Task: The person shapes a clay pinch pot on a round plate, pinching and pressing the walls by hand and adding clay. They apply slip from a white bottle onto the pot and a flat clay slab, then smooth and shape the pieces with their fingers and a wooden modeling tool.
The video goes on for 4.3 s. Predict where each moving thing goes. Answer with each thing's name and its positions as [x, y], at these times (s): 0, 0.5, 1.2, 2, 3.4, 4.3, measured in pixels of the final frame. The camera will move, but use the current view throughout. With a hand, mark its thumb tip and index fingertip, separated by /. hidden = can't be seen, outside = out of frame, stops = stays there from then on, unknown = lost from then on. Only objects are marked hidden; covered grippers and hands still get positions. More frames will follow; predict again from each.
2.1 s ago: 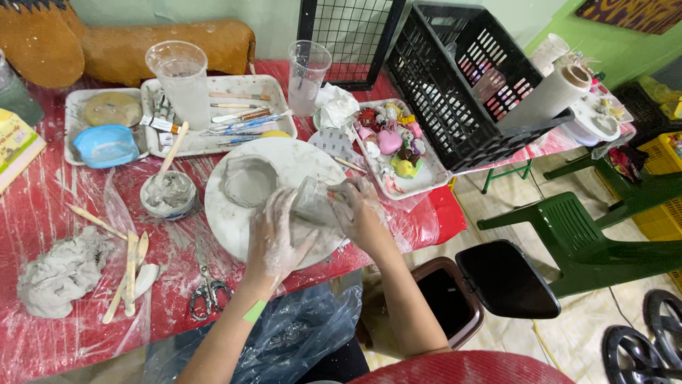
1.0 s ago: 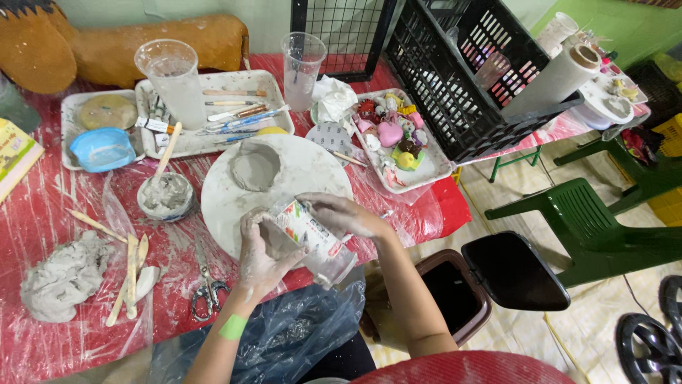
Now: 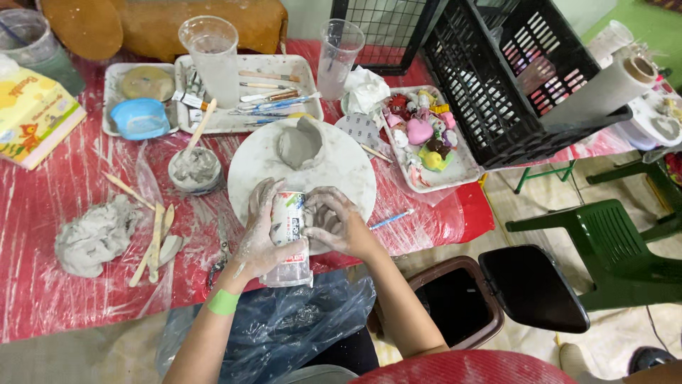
white labeled plastic bottle: [288, 237] [293, 239] [293, 240] [294, 247] [274, 233] [343, 214]
left hand: [302, 245]/[276, 181] [309, 248]/[286, 184] [308, 247]/[281, 186] [307, 248]/[272, 192] [292, 229]/[251, 177] [317, 234]/[307, 186]
right hand: [305, 233]/[311, 200] [315, 231]/[318, 209] [310, 222]/[317, 196] [317, 218]/[321, 194] [300, 227]/[296, 193] [348, 212]/[348, 185]

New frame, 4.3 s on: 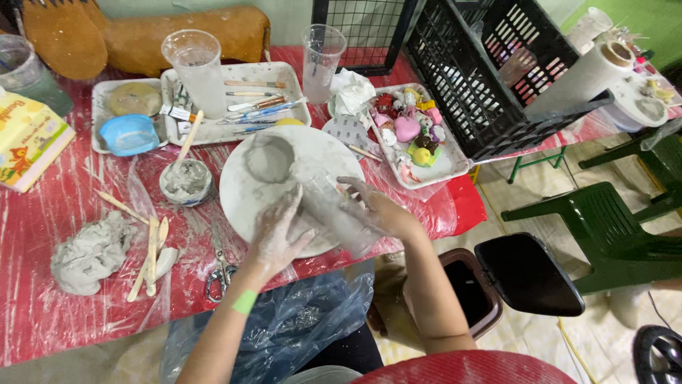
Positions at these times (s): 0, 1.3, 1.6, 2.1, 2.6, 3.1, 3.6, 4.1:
white labeled plastic bottle: [336, 211] [332, 233] [315, 251] [310, 260] [306, 263] [314, 274] [314, 262] [321, 263]
left hand: [311, 233]/[297, 185] [299, 235]/[288, 192] [291, 236]/[288, 211] [283, 283]/[299, 240] [297, 277]/[290, 245] [304, 280]/[298, 260] [293, 256]/[293, 244] [318, 283]/[312, 259]
right hand: [340, 209]/[338, 182] [332, 249]/[342, 214] [311, 286]/[321, 244] [335, 272]/[319, 259] [340, 263]/[318, 244] [346, 268]/[323, 253] [341, 261]/[325, 244] [346, 256]/[330, 232]

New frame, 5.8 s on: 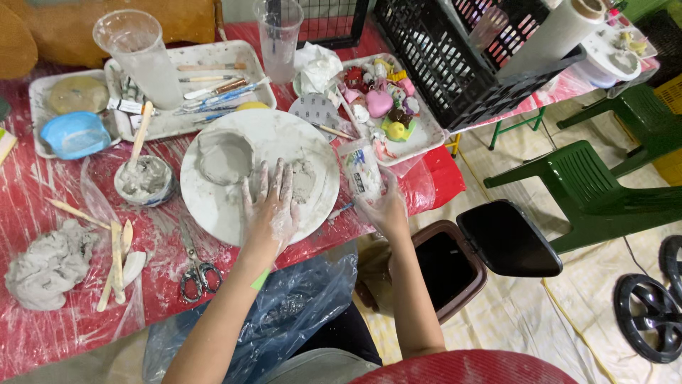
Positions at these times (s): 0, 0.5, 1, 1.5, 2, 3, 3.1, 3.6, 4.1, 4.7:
white labeled plastic bottle: [365, 179] [321, 218] [351, 176] [323, 189] [320, 180] [309, 130] [309, 142] [317, 168] [309, 175] [301, 179]
round white turntable plate: [260, 177] [260, 175] [248, 176] [245, 179] [252, 180] stops
gray clay pinch pot: [225, 158] [225, 158] [225, 158] [215, 183] [213, 175] stops
flat gray clay slab: [298, 181] [290, 179] [290, 179] [277, 163] [278, 163] [286, 172] [286, 172] hidden hidden hidden
left hand: [294, 207]/[286, 167] [315, 240]/[288, 189] [254, 226]/[234, 191] [281, 246]/[269, 221] [267, 242]/[271, 228] [254, 245]/[260, 219] [248, 244]/[257, 218] [251, 251]/[254, 233] [238, 256]/[246, 230] [233, 247]/[244, 221]
right hand: [357, 199]/[382, 165] [335, 227]/[334, 204] [336, 199]/[360, 154] [281, 179]/[308, 151] [288, 180]/[287, 153] [284, 73]/[293, 67] [282, 97]/[288, 84] [261, 144]/[259, 116] [261, 181]/[272, 142] [279, 197]/[285, 141]

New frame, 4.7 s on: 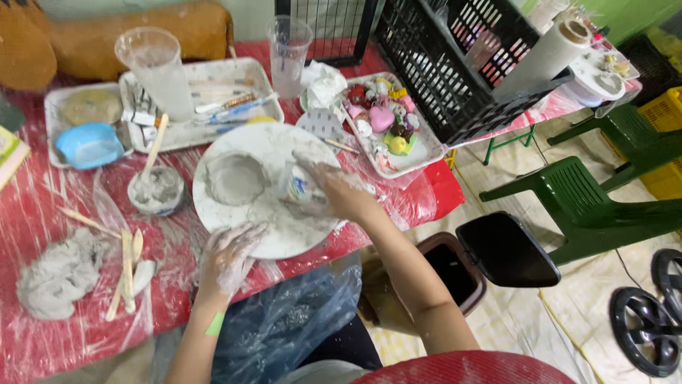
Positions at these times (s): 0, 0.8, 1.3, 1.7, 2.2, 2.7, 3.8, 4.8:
white labeled plastic bottle: [318, 189] [359, 187] stops
gray clay pinch pot: [237, 178] [253, 149] [255, 150] [255, 150] [255, 150] [255, 150] [239, 192] [235, 190]
flat gray clay slab: hidden [287, 201] [280, 208] [273, 209] stops
wooden modeling tool: [128, 271] [128, 271] [128, 271] [128, 271] [128, 271] [108, 258] [319, 228] [341, 197]
left hand: [255, 255]/[267, 229] [293, 221]/[269, 182] [291, 226]/[274, 190] [133, 268]/[123, 272] [34, 267]/[18, 259] [113, 279]/[104, 278] [285, 259]/[292, 246] [304, 246]/[310, 241]
right hand: [301, 205]/[308, 150] [301, 200]/[299, 170] [292, 185]/[297, 180] [287, 182]/[289, 175] [292, 176]/[293, 173] [300, 173]/[301, 170] [331, 239]/[325, 229] [336, 197]/[341, 184]

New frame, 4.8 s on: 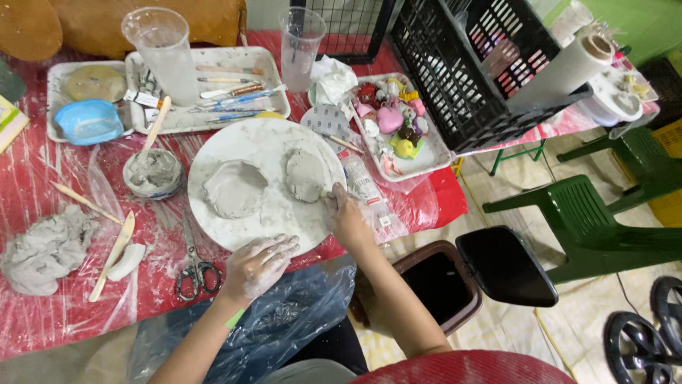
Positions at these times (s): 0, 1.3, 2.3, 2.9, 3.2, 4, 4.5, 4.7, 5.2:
flat gray clay slab: [305, 175] [305, 175] [288, 164] [306, 177] [299, 201] [297, 193] [293, 192] [299, 186] [296, 198]
wooden modeling tool: [334, 203] [310, 241] [344, 201] [364, 196] [357, 184] [320, 135] [292, 180] [326, 152] [306, 173]
left hand: [287, 253]/[293, 249] [252, 259]/[261, 250] [298, 204]/[287, 175] [276, 159]/[293, 163] [282, 209]/[290, 214] [287, 229]/[262, 202] [285, 240]/[280, 212] [286, 238]/[282, 212] [294, 231]/[278, 201]
right hand: [327, 202]/[334, 189] [323, 243]/[324, 243] [354, 218]/[357, 219] [363, 211]/[355, 213] [329, 196]/[335, 195] [307, 163]/[319, 148] [298, 191]/[307, 168] [313, 172]/[321, 157] [309, 194]/[319, 169]

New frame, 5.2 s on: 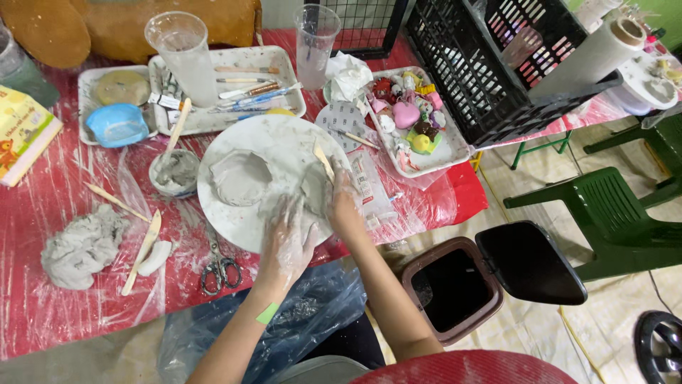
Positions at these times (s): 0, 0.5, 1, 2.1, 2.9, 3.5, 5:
white labeled plastic bottle: [369, 188] [369, 188] [367, 191] [355, 162] [346, 174] [342, 154] [346, 195]
wooden modeling tool: [326, 166] [341, 178] [168, 239] [168, 261] stops
left hand: [316, 223]/[299, 194] [315, 231]/[298, 193] [179, 246]/[183, 234] [282, 254]/[290, 224] [289, 255]/[294, 229] [279, 251]/[287, 226] [275, 256]/[285, 233]
right hand: [329, 187]/[339, 162] [335, 192]/[348, 170] [333, 212]/[346, 187] [316, 147]/[318, 140] [314, 167]/[312, 142] [290, 123]/[296, 113] [291, 203]/[285, 168]

